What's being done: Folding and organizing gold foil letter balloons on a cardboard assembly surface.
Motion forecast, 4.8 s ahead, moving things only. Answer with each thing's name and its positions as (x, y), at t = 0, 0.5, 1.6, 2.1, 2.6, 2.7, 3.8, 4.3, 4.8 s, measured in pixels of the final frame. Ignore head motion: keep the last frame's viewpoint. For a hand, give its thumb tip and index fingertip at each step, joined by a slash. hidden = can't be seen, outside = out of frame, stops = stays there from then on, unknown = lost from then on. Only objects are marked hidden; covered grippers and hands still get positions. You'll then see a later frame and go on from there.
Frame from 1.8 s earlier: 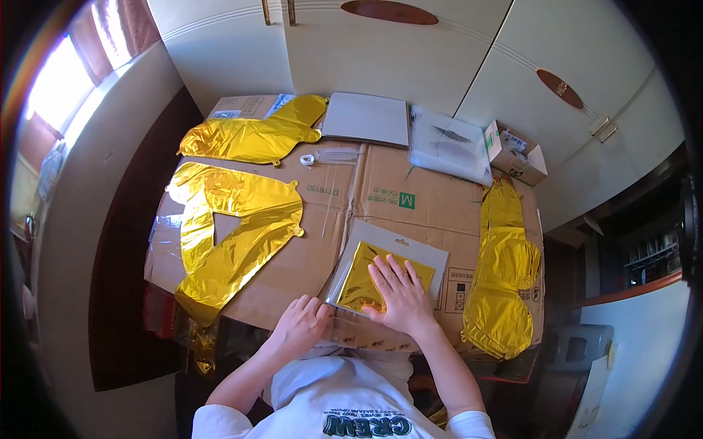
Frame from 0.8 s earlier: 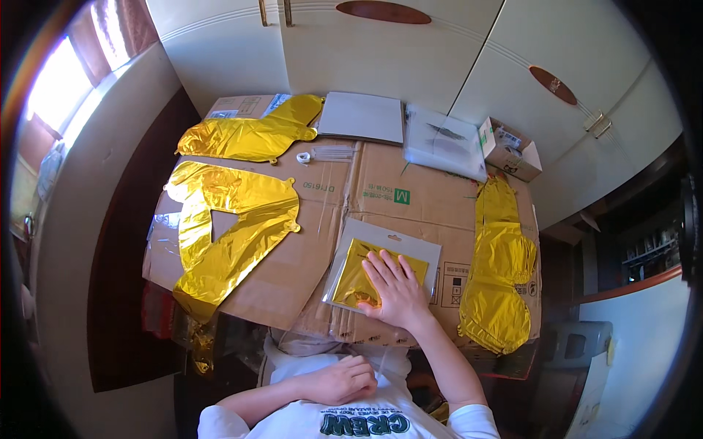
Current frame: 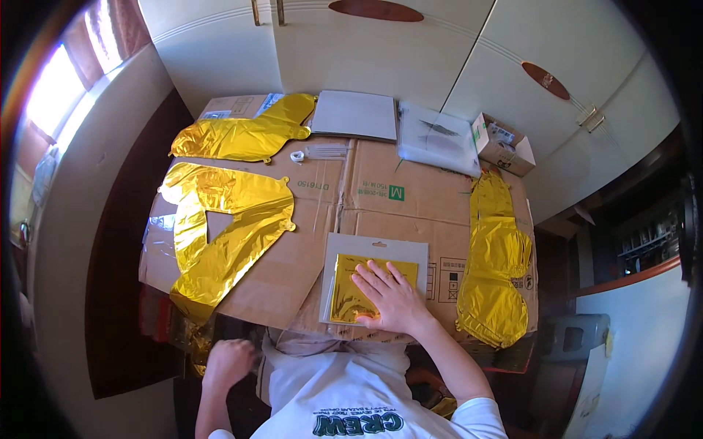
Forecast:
left hand: (254, 354)/(248, 355) (307, 345)/(313, 336) (231, 363)/(228, 352) (321, 343)/(323, 341) (326, 337)/(327, 334) (326, 336)/(327, 334) (325, 326)/(323, 325) (323, 324)/(321, 320) (361, 357)/(365, 333)
right hand: (359, 318)/(356, 274) (385, 341)/(389, 320) (397, 344)/(391, 332) (395, 342)/(398, 336) (400, 339)/(403, 331) (401, 338)/(404, 331) (398, 330)/(404, 328) (399, 327)/(403, 316) (394, 335)/(391, 325)

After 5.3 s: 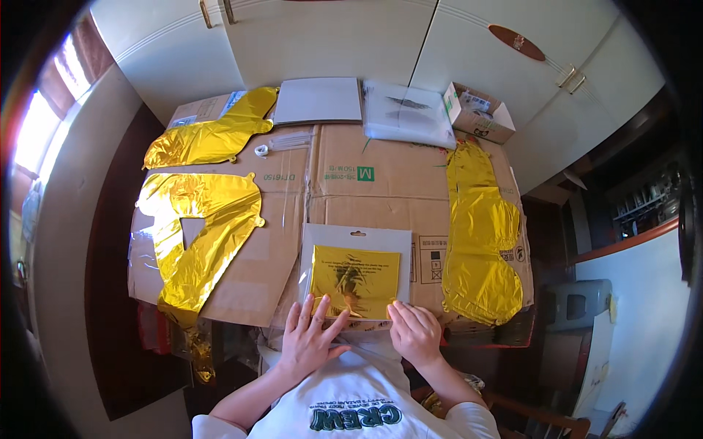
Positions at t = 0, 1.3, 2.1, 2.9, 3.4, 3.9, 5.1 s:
clear packet with folded gold balloons and FALL card: (355, 274) (363, 314) (474, 327) (463, 323) hidden hidden hidden
gold foil letter A balloon: (209, 219) (209, 219) (209, 219) (209, 219) (209, 219) (209, 219) (163, 232)
left hand: (348, 347)/(344, 314) (328, 344)/(326, 323) (349, 372)/(359, 361) (341, 366)/(349, 355) (298, 358)/(305, 346) (236, 256)/(226, 240) (117, 237)/(122, 244)
right hand: (396, 318)/(393, 307) (415, 357)/(411, 324) (497, 316)/(495, 310) (480, 327)/(481, 319) (403, 348)/(396, 341) (559, 428)/(568, 424) (254, 239)/(244, 224)

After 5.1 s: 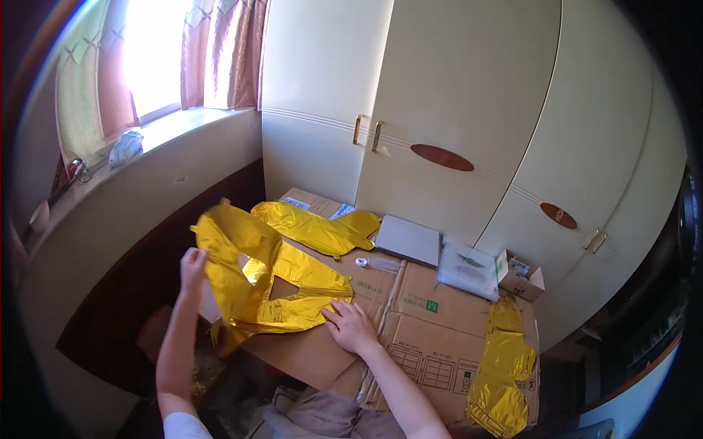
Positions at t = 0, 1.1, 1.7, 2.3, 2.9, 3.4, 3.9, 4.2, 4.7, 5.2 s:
gold foil letter A balloon: (244, 274) (276, 276) (385, 338) (400, 323) (408, 332) (414, 322) stops
gold foil letter F balloon: (504, 368) (504, 368) (504, 368) (504, 368) (504, 368) (504, 368) (508, 373) (511, 371) (509, 371) (518, 373)
left hand: (209, 248)/(209, 256) (299, 323)/(303, 311) (387, 366)/(402, 342) (404, 357)/(403, 323) (428, 367)/(436, 336) (450, 392)/(465, 371) (481, 386)/(485, 371) (501, 381)/(490, 384) (500, 382)/(487, 388) (489, 388)/(470, 392)
right hand: (331, 323)/(327, 308) (347, 325)/(336, 310) (426, 326)/(428, 323) (424, 357)/(436, 339) (478, 393)/(485, 377) (476, 392)/(485, 379) (499, 384)/(501, 382) (501, 386)/(504, 383) (501, 387)/(503, 385) (558, 362)/(556, 361)

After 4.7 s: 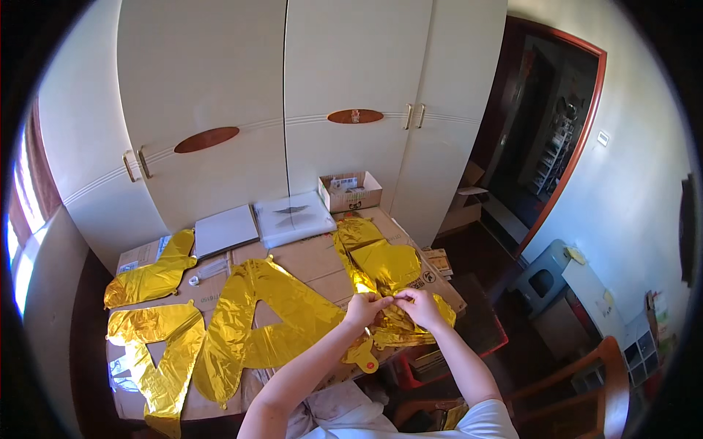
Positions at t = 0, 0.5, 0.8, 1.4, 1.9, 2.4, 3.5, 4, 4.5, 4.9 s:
gold foil letter F balloon: (390, 283) (402, 278) (402, 271) (407, 250) (464, 210) (370, 315) (283, 332) (283, 328) stops
left hand: (389, 297)/(383, 310) (384, 308)/(371, 323) (384, 284)/(375, 282) (390, 261)/(378, 239) (390, 259)/(374, 235) (378, 289)/(368, 292) (252, 305)/(230, 287) (273, 316)/(261, 291) (268, 316)/(272, 292) (262, 311)/(266, 290)
right hand: (396, 300)/(397, 296) (437, 242)/(434, 243) (427, 249)/(427, 249) (439, 239)/(438, 238) (490, 201)/(488, 201) (350, 354)/(346, 350) (286, 392)/(283, 384) (313, 311)/(310, 293) (311, 305)/(307, 290) (312, 313)/(309, 303)

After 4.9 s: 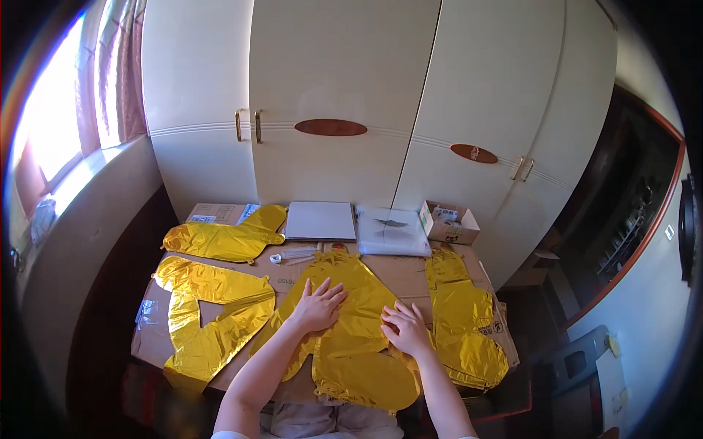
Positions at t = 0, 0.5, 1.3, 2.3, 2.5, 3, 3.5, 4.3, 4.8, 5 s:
gold foil letter F balloon: (354, 329) (352, 327) (352, 328) (339, 328) stops
left hand: (336, 309)/(346, 291) (330, 301)/(336, 286) (336, 313)/(334, 285) (228, 258)/(232, 252) (231, 257)/(234, 250) stops

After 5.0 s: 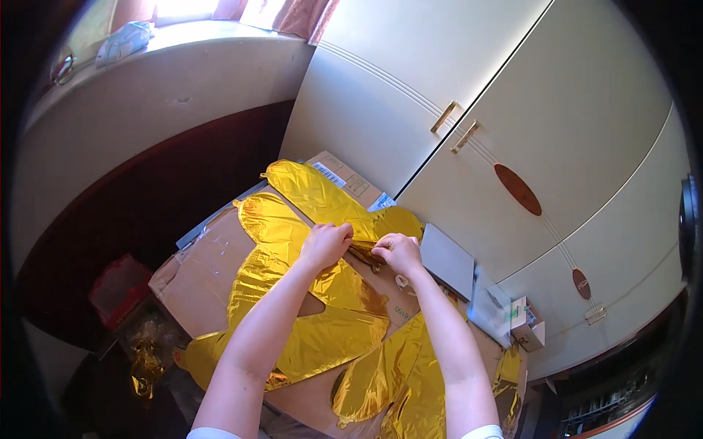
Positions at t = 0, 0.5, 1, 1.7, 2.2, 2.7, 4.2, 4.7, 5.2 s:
gold foil letter L balloon: (338, 211) (339, 211) (340, 210) (339, 211) (343, 212) (358, 213) (398, 273) (471, 347) (536, 357)
left hand: (349, 239)/(347, 236) (348, 244)/(345, 234) (349, 244)/(357, 237) (356, 245)/(352, 244) (354, 238)/(354, 231) (347, 217)/(348, 212) (438, 220)/(448, 212) (466, 348)/(482, 302) (440, 400)/(433, 393)
right hand: (374, 251)/(376, 250) (370, 247)/(379, 246) (377, 240)/(380, 238) (370, 255)/(374, 253) (360, 259)/(369, 237) (358, 252)/(361, 236) (393, 361)/(443, 276) (567, 341)/(565, 332) (604, 348)/(602, 341)

